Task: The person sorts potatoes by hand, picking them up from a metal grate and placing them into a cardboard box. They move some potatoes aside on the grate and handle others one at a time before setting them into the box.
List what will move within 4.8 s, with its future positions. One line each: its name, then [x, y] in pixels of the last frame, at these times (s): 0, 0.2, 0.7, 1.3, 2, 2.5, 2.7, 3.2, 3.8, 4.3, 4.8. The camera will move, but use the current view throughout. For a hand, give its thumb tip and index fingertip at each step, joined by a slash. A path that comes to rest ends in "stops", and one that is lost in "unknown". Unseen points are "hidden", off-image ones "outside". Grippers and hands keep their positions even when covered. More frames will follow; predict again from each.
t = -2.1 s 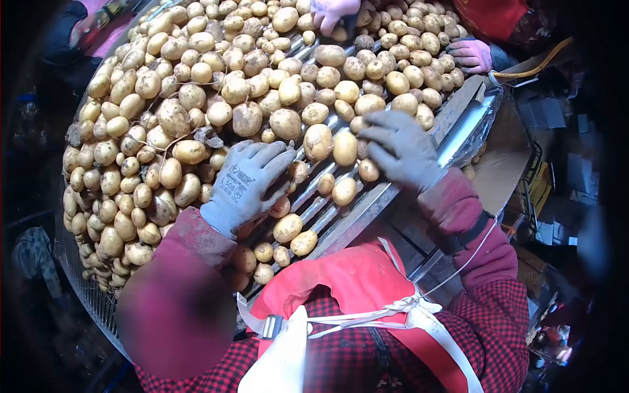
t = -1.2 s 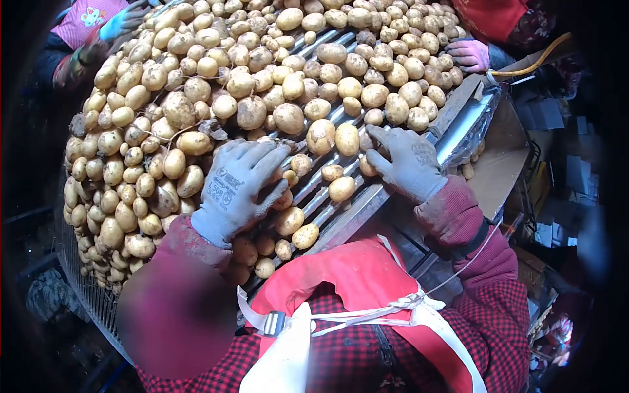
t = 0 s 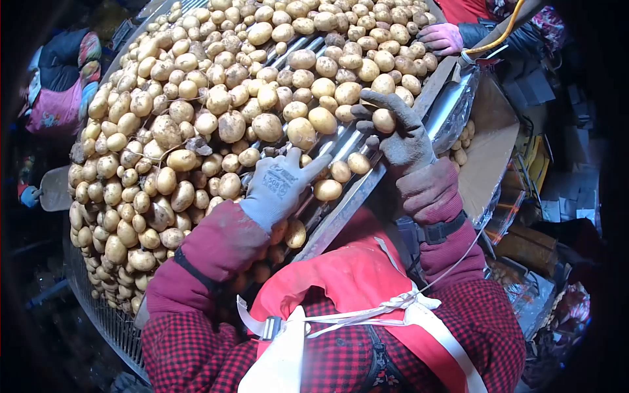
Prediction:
small round speckled potato: [383, 120] [382, 114] [371, 120] [354, 133] [363, 128] [357, 133] [364, 140] [424, 160] hidden hidden hidden
small brown-spotted potato: [320, 173] [318, 168] [312, 154] [360, 161] [365, 154] [365, 170] [369, 180] [422, 197] [380, 158] [420, 216] [455, 285]
small tan potato: hidden hidden hidden [342, 149] [351, 141] [354, 151] [358, 160] [423, 177] hidden hidden hidden
small yellow potato: hidden hidden hidden [326, 154] [339, 145] [334, 153] [336, 152] [348, 161] [298, 153] [412, 180] [457, 262]
left hand: [304, 184]/[325, 157] [312, 175]/[334, 157] [313, 164]/[315, 143] [318, 171]/[310, 111] [340, 166]/[326, 104] [334, 174]/[337, 135] [337, 167]/[339, 140] [351, 176]/[351, 145] [305, 167]/[303, 136] [386, 197]/[387, 162] [373, 206]/[395, 180]
right hand: [375, 125]/[363, 97] [373, 123]/[359, 90] [375, 108]/[358, 88] [329, 168]/[358, 111] [337, 155]/[359, 106] [336, 169]/[363, 109] [385, 121]/[337, 119] [450, 158]/[415, 136] [384, 111]/[366, 98] [427, 173]/[395, 157] [468, 259]/[463, 254]

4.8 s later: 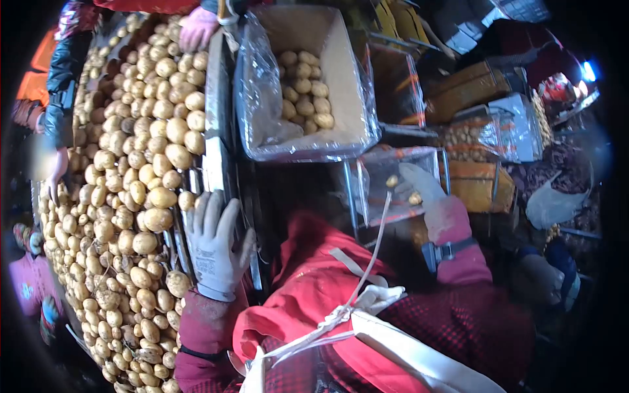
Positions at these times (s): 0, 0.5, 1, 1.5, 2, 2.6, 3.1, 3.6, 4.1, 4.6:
small brown-spotted potato: [415, 198] [382, 137] [376, 7] hidden hidden hidden hidden hidden hidden hidden
left hand: [244, 233]/[233, 201] [242, 233]/[231, 203] [245, 233]/[230, 204] [205, 265]/[180, 245] [138, 302]/[112, 290] [127, 299]/[105, 288] [124, 292]/[105, 279] [124, 290]/[106, 280] stops
right hand: [403, 167]/[397, 165] [391, 116]/[364, 110] [395, 5]/[388, 15] [188, 183]/[172, 156] [167, 218]/[147, 226] [112, 142]/[109, 129] [86, 217]/[82, 205] [92, 209]/[92, 204] [100, 210]/[100, 187] [128, 254]/[128, 231]

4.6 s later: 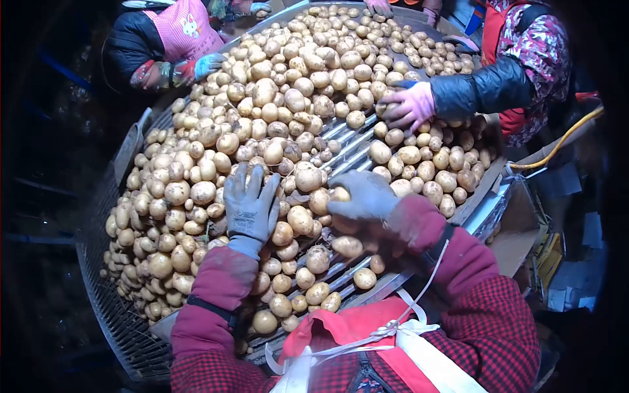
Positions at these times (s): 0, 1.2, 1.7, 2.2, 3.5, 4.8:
large round potato: hidden [389, 188] [393, 197] [399, 197] [490, 270] hidden
large oblong potato: hidden hidden hidden [386, 171] [499, 245] [483, 278]
left hand: [275, 200]/[276, 176] [335, 136]/[337, 121] [359, 195]/[363, 168] [385, 147]/[380, 118] [363, 187]/[361, 157] [409, 285]/[429, 262]
right hand: [329, 206]/[340, 190] [405, 157]/[370, 165] [397, 169]/[373, 163] [407, 162]/[379, 155] [515, 248]/[499, 232] [504, 266]/[482, 250]

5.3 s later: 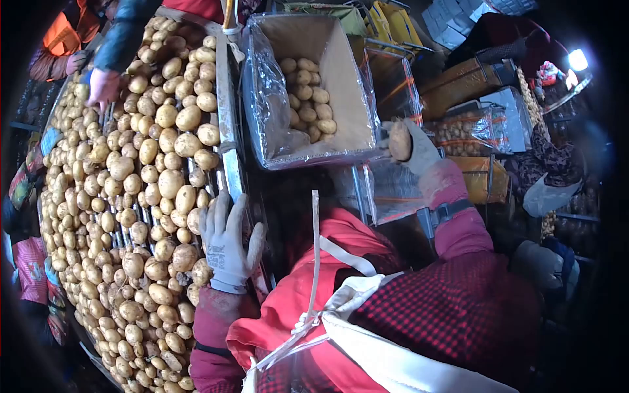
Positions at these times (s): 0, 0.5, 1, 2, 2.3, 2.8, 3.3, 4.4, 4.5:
large round tan potato: hidden hidden hidden hidden [143, 256] [200, 236] [220, 250] [241, 224] [246, 222]
large dirt-speckled potato: hidden hidden hidden [195, 298] [195, 298] [190, 279] [185, 253] [206, 212] [211, 210]
left hand: [256, 229]/[240, 196] [257, 228]/[241, 197] [232, 260]/[211, 235] [156, 265]/[147, 239] [156, 259]/[130, 231] [211, 283]/[188, 269] [176, 275]/[155, 244] [160, 264]/[156, 227] [159, 261]/[159, 229]
right hand: [407, 118]/[383, 126] [424, 134]/[415, 134] [235, 148]/[221, 157] [207, 186]/[199, 188] [197, 220]/[181, 223] [208, 258]/[177, 229] [187, 228]/[177, 234] [205, 186]/[185, 212] [210, 181]/[186, 210]

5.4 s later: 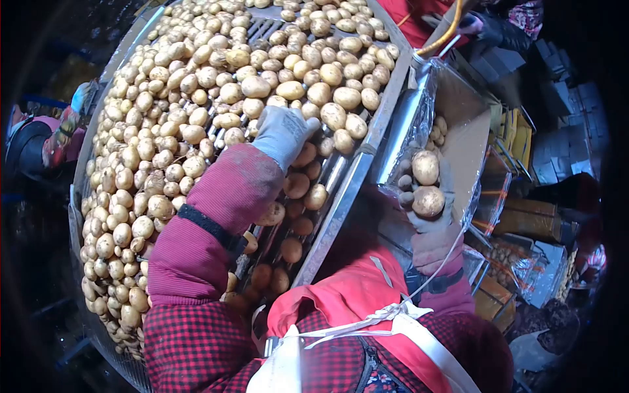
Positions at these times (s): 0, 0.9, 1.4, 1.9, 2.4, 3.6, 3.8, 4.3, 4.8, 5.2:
large round tan potato: [428, 201] [377, 213] [456, 231] [504, 243] hidden hidden hidden hidden hidden hidden
large dirt-speckled potato: [425, 167] [377, 177] hidden hidden hidden hidden hidden hidden hidden hidden
large pale potato: hidden [338, 151] [426, 219] [496, 231] hidden hidden hidden hidden hidden hidden
left hand: [297, 134]/[303, 128] [358, 167]/[334, 123] [425, 243]/[455, 221] [482, 273]/[514, 252] [382, 251]/[404, 224] [295, 260]/[286, 231] [255, 248]/[235, 215] [230, 243]/[224, 216] [214, 191]/[214, 182] [335, 243]/[326, 183]
right hand: [447, 161]/[417, 150] [401, 167]/[371, 153] [433, 212]/[411, 193] [515, 243]/[507, 223] [512, 208]/[503, 200] [323, 203]/[301, 192] [330, 199]/[305, 190] [327, 201]/[304, 191] [333, 198]/[307, 191] [347, 207]/[314, 190]

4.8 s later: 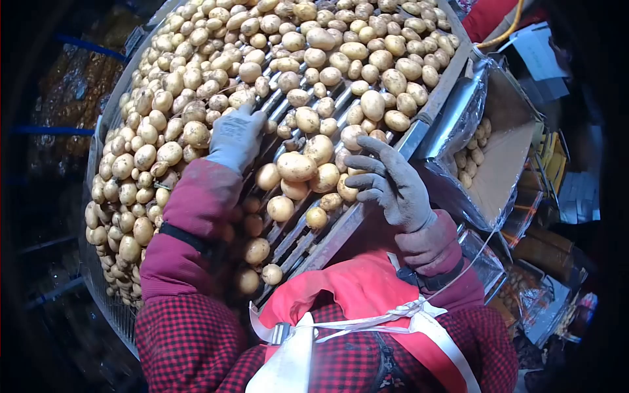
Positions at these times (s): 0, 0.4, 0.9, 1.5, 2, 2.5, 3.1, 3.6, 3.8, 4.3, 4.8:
large oval tan potato: hidden hidden hidden hidden hidden hidden [249, 81] [249, 81] [261, 87] [345, 118] [373, 134]
left hand: [257, 129]/[259, 121] [391, 191]/[395, 122] [338, 170]/[353, 135] [347, 197]/[358, 160] [205, 141]/[190, 92] [240, 74]/[222, 57] [224, 63]/[218, 39] [240, 61]/[226, 53] [245, 71]/[229, 67] [354, 127]/[339, 85] [197, 41]/[181, 25]
right hand: [390, 150]/[362, 142] [406, 159]/[372, 138] [493, 236]/[488, 219] [494, 180]/[483, 160] [348, 128]/[334, 114] [346, 114]/[332, 107] [356, 105]/[336, 105] [359, 92]/[334, 102] [363, 94]/[336, 98] [356, 113]/[344, 83] [381, 91]/[342, 102]

